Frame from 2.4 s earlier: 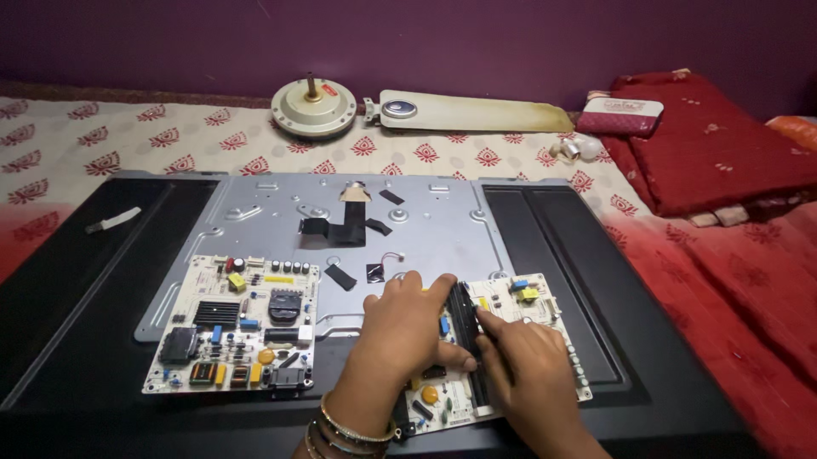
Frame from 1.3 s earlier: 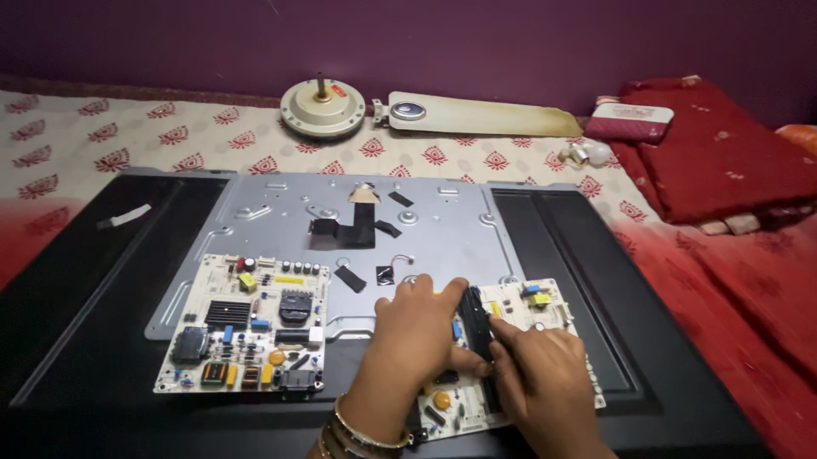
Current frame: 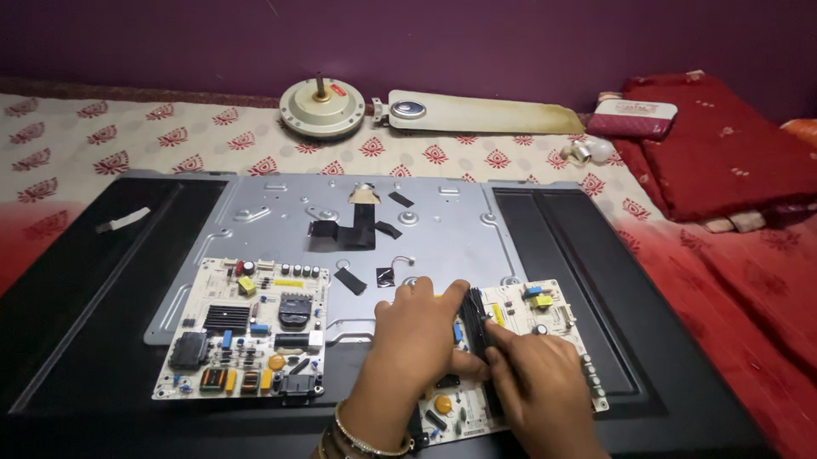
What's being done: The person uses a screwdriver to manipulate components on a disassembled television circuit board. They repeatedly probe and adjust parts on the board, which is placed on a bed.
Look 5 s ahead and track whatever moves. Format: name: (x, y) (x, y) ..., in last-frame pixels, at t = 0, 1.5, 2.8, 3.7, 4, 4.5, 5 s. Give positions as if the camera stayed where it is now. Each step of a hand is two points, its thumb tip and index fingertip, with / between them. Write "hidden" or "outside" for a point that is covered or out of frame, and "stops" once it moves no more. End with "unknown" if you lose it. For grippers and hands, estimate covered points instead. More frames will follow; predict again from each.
green-handled screwdriver: (480, 319) (509, 372) (509, 394) (477, 327) (493, 371) (514, 404) (485, 322)
right hand: (490, 354)/(491, 327) (526, 408)/(521, 381) (526, 429)/(519, 403) (487, 363)/(486, 337) (505, 413)/(501, 386) (541, 430)/(530, 407) (496, 351)/(495, 320)

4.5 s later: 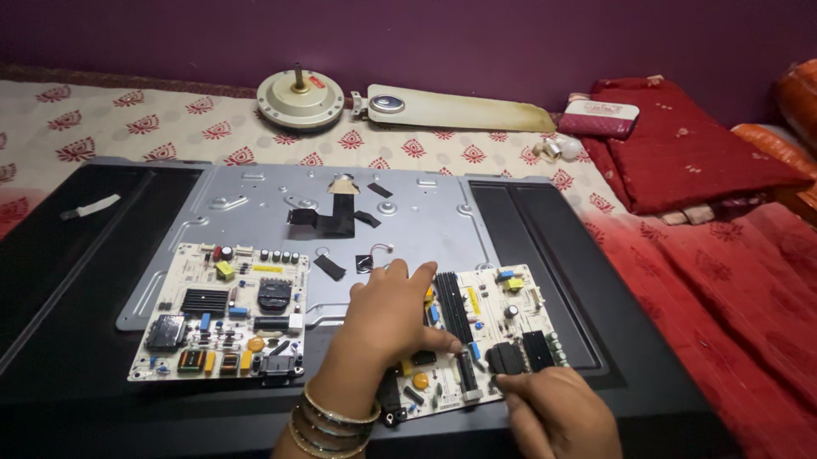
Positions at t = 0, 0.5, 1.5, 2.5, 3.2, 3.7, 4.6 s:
green-handled screwdriver: (489, 376) (463, 301) (486, 372) (458, 311) (479, 397) (444, 395) (448, 379)
left hand: (457, 358)/(428, 267) (447, 345)/(434, 270) (453, 343)/(432, 274) (449, 337)/(430, 280) (450, 339)/(440, 265) (424, 321)/(407, 260) (431, 330)/(400, 268)
right hand: (514, 399)/(504, 378) (473, 327)/(472, 299) (507, 402)/(498, 373) (467, 335)/(465, 307) (494, 424)/(483, 392) (455, 429)/(456, 408) (455, 407)/(450, 385)

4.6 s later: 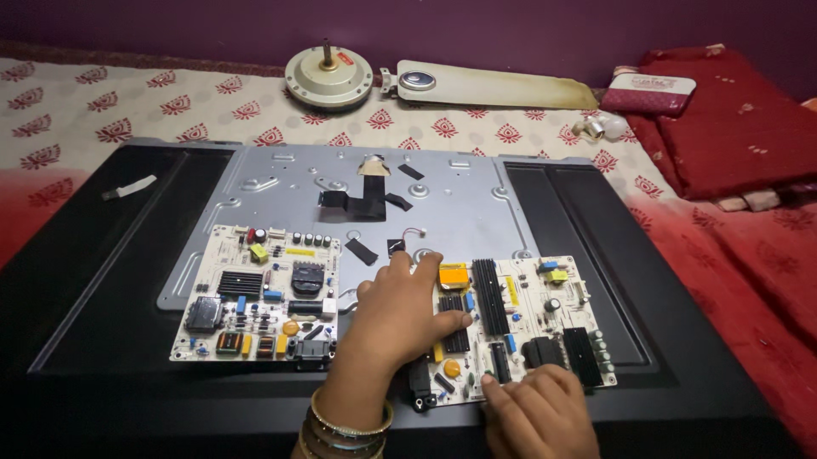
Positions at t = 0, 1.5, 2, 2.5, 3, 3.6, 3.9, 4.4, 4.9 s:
green-handled screwdriver: (485, 375) (491, 376) (496, 328) (494, 329) (494, 328) (507, 319) (501, 320) (489, 318) (485, 310)
left hand: (468, 324)/(434, 259) (466, 321)/(445, 259) (451, 302)/(441, 249) (469, 362)/(450, 258) (464, 324)/(443, 253) (454, 300)/(441, 250) stops
right hand: (492, 404)/(488, 381) (492, 403)/(493, 385) (504, 370)/(502, 334) (512, 362)/(504, 333) (513, 360)/(505, 329) (523, 333)/(512, 310) (515, 339)/(505, 311) (498, 342)/(494, 312) (492, 341)/(491, 310)

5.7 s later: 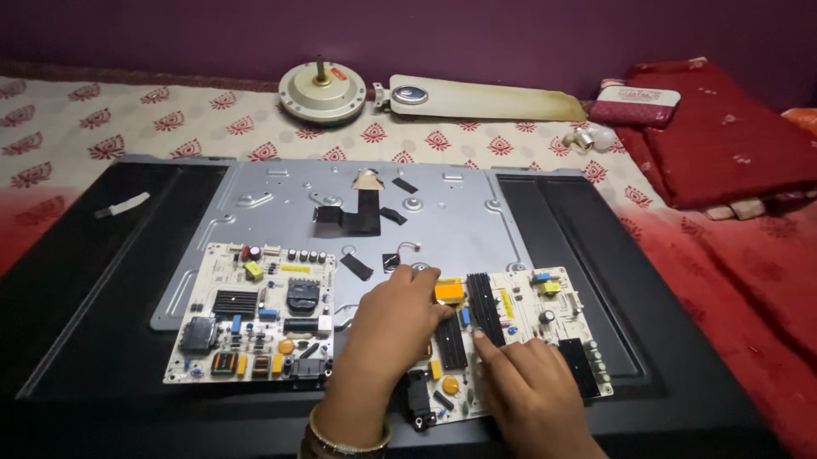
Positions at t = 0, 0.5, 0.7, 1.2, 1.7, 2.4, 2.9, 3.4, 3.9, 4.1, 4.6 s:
green-handled screwdriver: (472, 330) (489, 342) (475, 335) (475, 341) (479, 344) (483, 374) (501, 384) (493, 389) (491, 409) (485, 399) (487, 394)
left hand: (451, 312)/(434, 279) (442, 316)/(436, 272) (435, 323)/(440, 272) (429, 322)/(438, 276) (429, 320)/(439, 271) (446, 333)/(441, 273) (444, 333)/(439, 273) (458, 388)/(449, 272) (456, 390)/(449, 275) (451, 381)/(446, 277) (450, 340)/(440, 269)
right hand: (481, 369)/(478, 334) (511, 372)/(505, 342) (486, 378)/(486, 339) (480, 382)/(479, 342) (494, 384)/(493, 347) (506, 410)/(496, 384) (527, 410)/(517, 391) (510, 406)/(505, 393) (522, 439)/(506, 409) (513, 439)/(500, 405) (505, 429)/(492, 401)

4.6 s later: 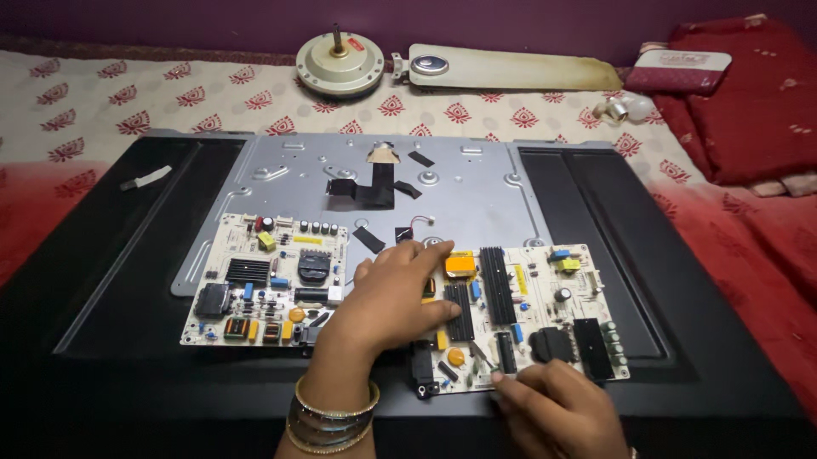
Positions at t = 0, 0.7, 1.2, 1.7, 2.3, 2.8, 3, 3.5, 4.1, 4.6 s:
green-handled screwdriver: (493, 370) (488, 365) (503, 359) (491, 371) (500, 379) (505, 391) (491, 391) (505, 389) (508, 382) (489, 402)
left hand: (455, 315)/(447, 243) (457, 312)/(448, 242) (458, 316)/(446, 247) (461, 309)/(437, 238) (462, 317)/(436, 245) (465, 355)/(451, 246) stops
right hand: (510, 405)/(497, 377) (507, 400)/(493, 371) (518, 390)/(510, 362) (503, 414)/(502, 372) (513, 410)/(511, 373) (519, 400)/(521, 384) (496, 411)/(502, 397) (516, 397)/(511, 384) (517, 378)/(511, 375) (499, 415)/(503, 405)

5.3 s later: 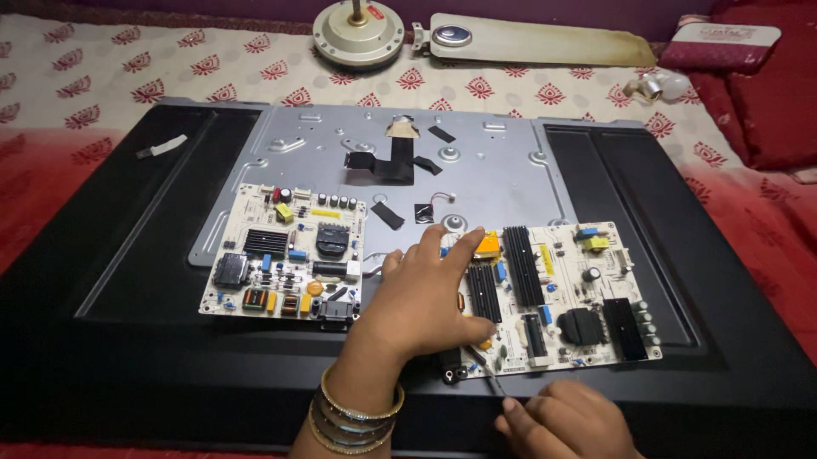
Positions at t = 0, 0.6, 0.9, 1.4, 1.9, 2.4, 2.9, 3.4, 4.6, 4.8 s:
green-handled screwdriver: (500, 391) (491, 392) (486, 390) (494, 392) (489, 385) (520, 397) (519, 389) (530, 379) (521, 365) (521, 366)
left hand: (486, 337)/(475, 231) (484, 338)/(475, 232) (485, 336)/(475, 229) (482, 340)/(474, 234) (482, 338)/(475, 232) (483, 340)/(474, 233) (480, 339)/(473, 233) (484, 337)/(474, 228) (497, 351)/(479, 234) (494, 348)/(483, 233)
right hand: (499, 420)/(510, 407) (498, 431)/(507, 408) (493, 434)/(496, 407) (506, 421)/(506, 408) (496, 413)/(500, 405) (532, 426)/(537, 405) (532, 413)/(528, 392) (539, 405)/(542, 384) (525, 398)/(530, 377) (537, 409)/(532, 380)

